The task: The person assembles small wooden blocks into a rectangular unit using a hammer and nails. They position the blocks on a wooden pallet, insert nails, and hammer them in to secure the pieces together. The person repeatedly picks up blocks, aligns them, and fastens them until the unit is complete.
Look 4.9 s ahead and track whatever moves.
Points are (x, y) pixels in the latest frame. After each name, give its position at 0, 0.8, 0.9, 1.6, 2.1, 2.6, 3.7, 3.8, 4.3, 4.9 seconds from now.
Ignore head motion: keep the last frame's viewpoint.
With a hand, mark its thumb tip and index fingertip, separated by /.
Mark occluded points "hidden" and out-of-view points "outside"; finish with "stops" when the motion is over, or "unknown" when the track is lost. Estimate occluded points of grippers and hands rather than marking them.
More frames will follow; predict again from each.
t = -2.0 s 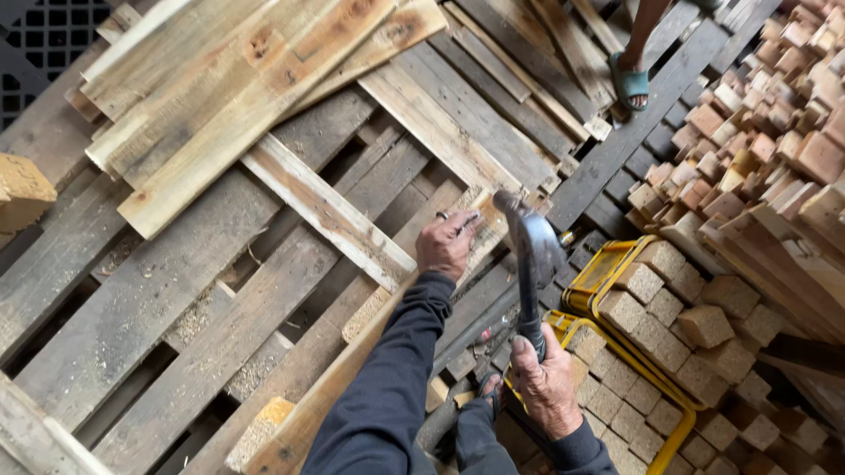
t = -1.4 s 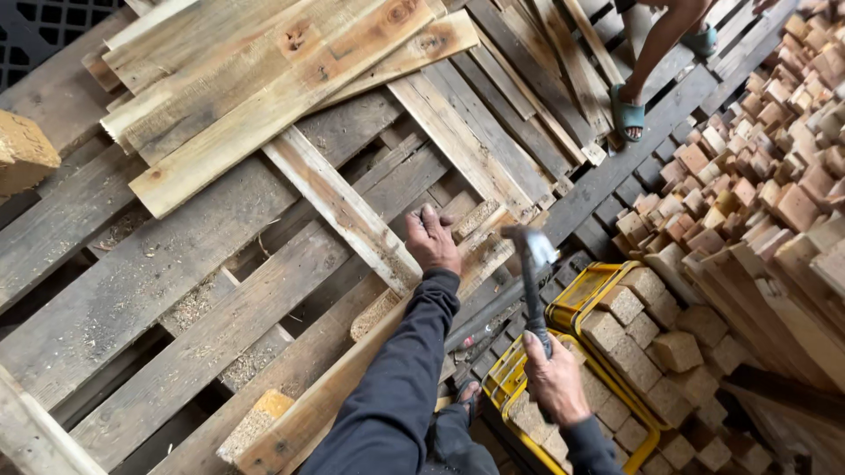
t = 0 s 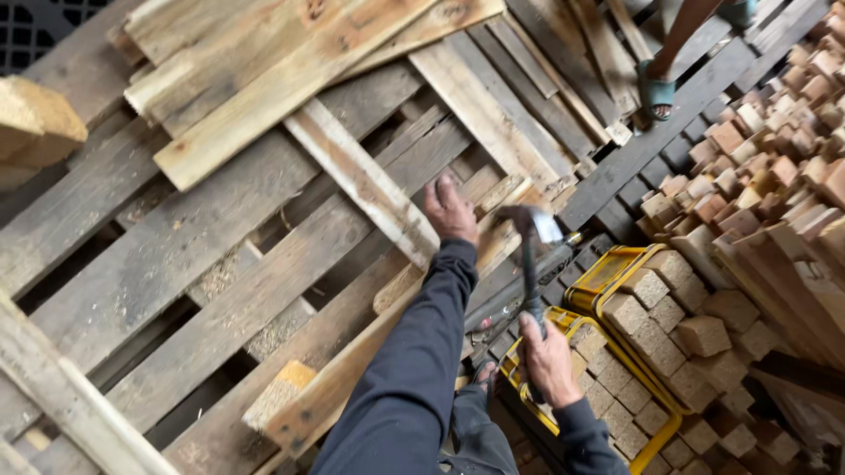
claw hammer with black grip: (531, 274) (379, 223) (377, 216) (388, 217) (388, 217) (388, 217) (475, 302) (506, 331) (481, 341) (493, 346)
wooden plank with three blocks: (396, 321) (425, 301) (426, 298) (422, 302) (420, 300) (419, 292) stops
handful of nails: hidden hidden hidden hidden hidden hidden (377, 347) (377, 358) (385, 312) (396, 287)
left hand: (441, 164)/(452, 167) (426, 347)/(376, 300) (426, 343)/(377, 300) (412, 346)/(374, 307) (407, 348)/(367, 308) (392, 332)/(373, 318) (376, 318)/(383, 324) (374, 328)/(381, 329) (403, 298)/(407, 295) (425, 285)/(423, 274)
right hand: (527, 319)/(527, 336) (418, 245)/(415, 218) (419, 226)/(410, 205) (398, 335)/(449, 299) (403, 336)/(447, 301) (435, 345)/(471, 312) (482, 359)/(488, 343) (492, 394)/(499, 382) (483, 394)/(482, 388) (489, 397)/(489, 401)

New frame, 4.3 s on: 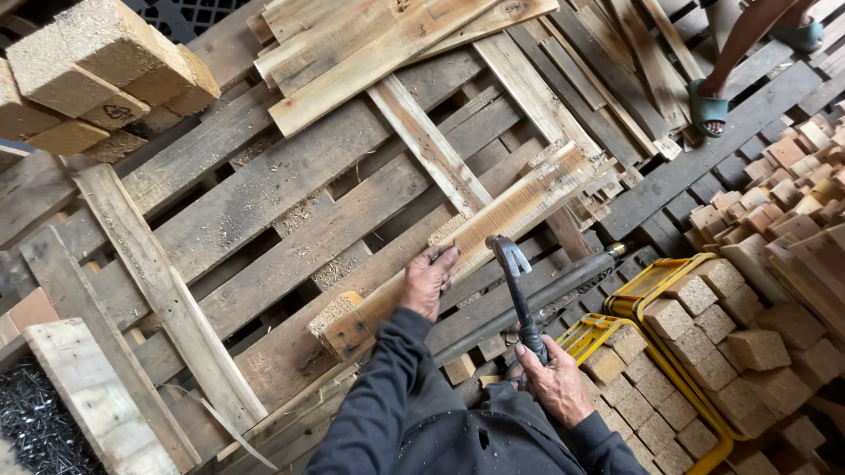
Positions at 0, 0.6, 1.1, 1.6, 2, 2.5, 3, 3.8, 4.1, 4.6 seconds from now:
claw hammer with black grip: (520, 301) (531, 301) (684, 335) (692, 317) (703, 269) (543, 277) (526, 283) (546, 284) (555, 282) (558, 279)
handful of nails: (436, 260) (447, 242) (426, 238) (424, 234) (423, 229) (415, 223) (421, 268) (436, 262) (405, 251) (399, 240)
left hand: (453, 248)/(456, 247) (472, 242)/(471, 232) (433, 225)/(439, 223) (425, 217)/(427, 216) (428, 215)/(426, 211) (421, 213)/(427, 209) (443, 253)/(442, 251) (457, 254)/(456, 246) (412, 233)/(412, 234) (402, 226)/(400, 231)
right hand: (518, 348)/(518, 346) (525, 346)/(524, 354) (570, 346)/(551, 333) (613, 323)/(587, 309) (646, 305)/(608, 285) (534, 323)/(534, 332) (524, 327)/(521, 330) (545, 342)/(545, 350) (539, 338)/(540, 337) (544, 316)/(545, 316)

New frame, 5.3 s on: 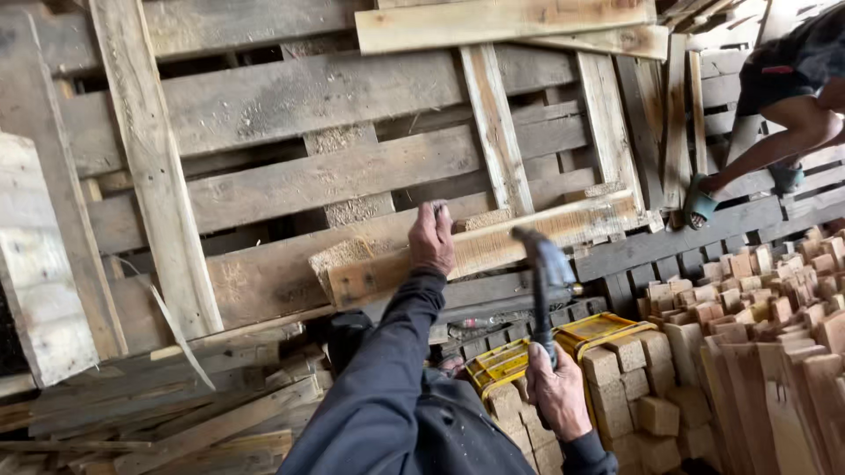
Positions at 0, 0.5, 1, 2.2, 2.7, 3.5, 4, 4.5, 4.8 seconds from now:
claw hammer with black grip: (541, 303) (502, 269) (439, 208) (443, 218) stops
handful of nails: (437, 211) hidden hidden hidden hidden hidden hidden hidden (322, 335)
left hand: (442, 198)/(442, 196) (316, 278)/(301, 257) (342, 293)/(322, 233) (362, 317)/(333, 251) (348, 303)/(338, 249) (361, 301)/(344, 286) (352, 301)/(343, 287) (349, 302)/(337, 294) (303, 303)/(319, 314)
right hand: (531, 351)/(529, 368) (494, 311)/(501, 320) (448, 251)/(472, 234) (392, 320)/(411, 282) (355, 296)/(359, 238) (368, 296)/(369, 238) (372, 293)/(378, 236) (364, 293)/(374, 239) (379, 346)/(378, 308)

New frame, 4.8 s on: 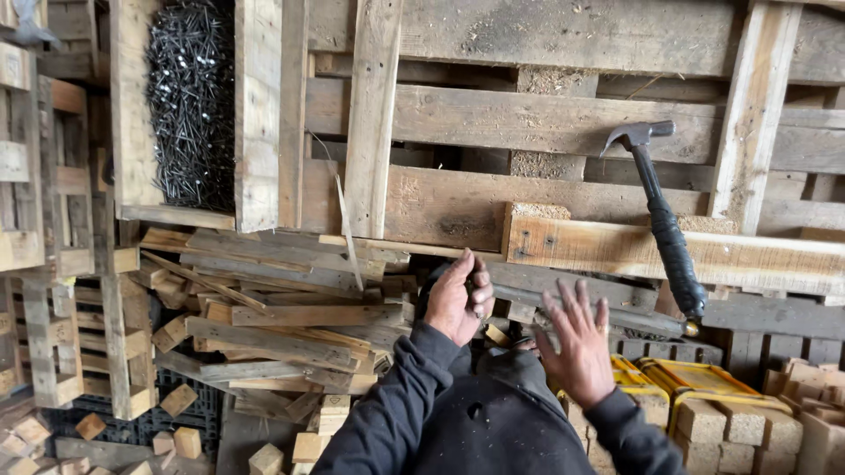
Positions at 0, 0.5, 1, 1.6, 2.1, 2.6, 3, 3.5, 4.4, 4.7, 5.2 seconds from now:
claw hammer with black grip: (659, 214) (659, 214) (659, 214) (659, 214) (659, 214) (650, 209) (615, 319) (596, 312) (614, 300) outside outside
handful of nails: (473, 290) (504, 264) (496, 269) (533, 322) (537, 319) (538, 234) (530, 236) (534, 228) (491, 190) stops
left hand: (464, 252)/(476, 269) (482, 230)/(502, 241) (481, 231)/(501, 243) (541, 304)/(552, 298) (554, 330)/(561, 323) (562, 230)/(556, 229) (558, 244)/(557, 239) (565, 239)/(567, 231) (493, 170)/(488, 177) (492, 170)/(485, 176) (467, 169)/(478, 178)
right hand: (529, 324)/(544, 286) (518, 289)/(523, 286) (575, 310)/(574, 320) (577, 360)/(577, 365) (568, 322)/(576, 317) (636, 242)/(659, 243) (590, 357)/(590, 366) (588, 360)/(587, 380) (615, 329)/(604, 338) outside/(829, 369) (763, 384)/(732, 343)

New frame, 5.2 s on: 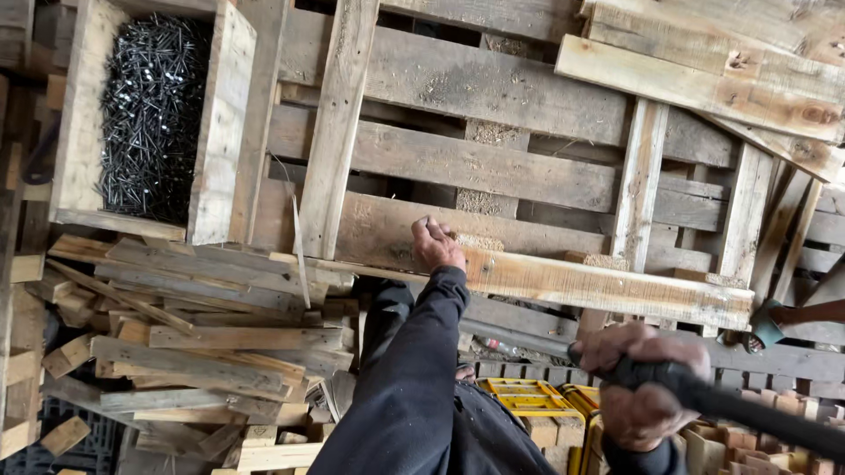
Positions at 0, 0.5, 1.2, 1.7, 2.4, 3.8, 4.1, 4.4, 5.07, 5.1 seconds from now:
claw hammer with black grip: (739, 409) (565, 347) (526, 316) (507, 323) (521, 336) (574, 308) (570, 365) (511, 334) (487, 172) (490, 171)
handful of nails: (434, 230) (418, 236) (423, 283) (437, 277) (450, 264) hidden hidden hidden hidden hidden
left hand: (416, 205)/(424, 213) (415, 214)/(421, 210) (414, 258)/(425, 260) (439, 260)/(442, 267) (465, 255)/(474, 255) (429, 218)/(429, 221) (431, 223)/(431, 222) (432, 226)/(431, 227) (452, 233)/(456, 241) (454, 235)/(457, 243)
right hand: (629, 388)/(612, 358) (530, 382)/(525, 379) (517, 342)/(516, 352) (498, 353)/(496, 363) (509, 378)/(505, 382) (569, 361)/(559, 372) (553, 365)/(548, 354) (498, 364)/(505, 354) (497, 209)/(509, 187) (499, 208)/(511, 184)

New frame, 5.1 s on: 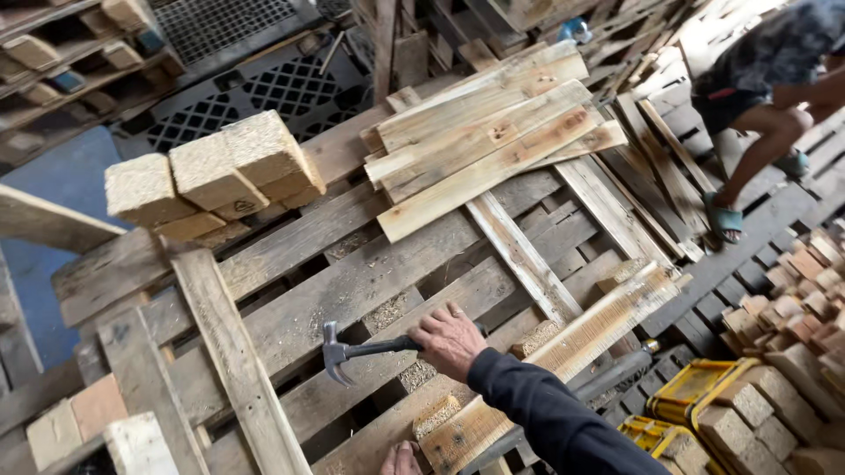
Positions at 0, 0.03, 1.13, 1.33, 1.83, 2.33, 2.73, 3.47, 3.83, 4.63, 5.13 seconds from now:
claw hammer with black grip: (385, 347) (387, 345) hidden hidden hidden hidden hidden hidden (393, 332) stops
wooden plank with three blocks: (554, 365) (554, 365) (662, 381) (665, 381) outside outside outside outside hidden hidden hidden
left hand: (408, 401)/(418, 401) (410, 401)/(420, 401) (590, 455)/(559, 429) (580, 447)/(557, 423) outside/(583, 461) outside outside outside outside (445, 376)/(453, 369) (122, 209)/(103, 229)
right hand: (420, 357)/(415, 333) (421, 356)/(414, 330) outside outside outside outside outside outside outside (472, 398)/(462, 395) (328, 201)/(327, 205)

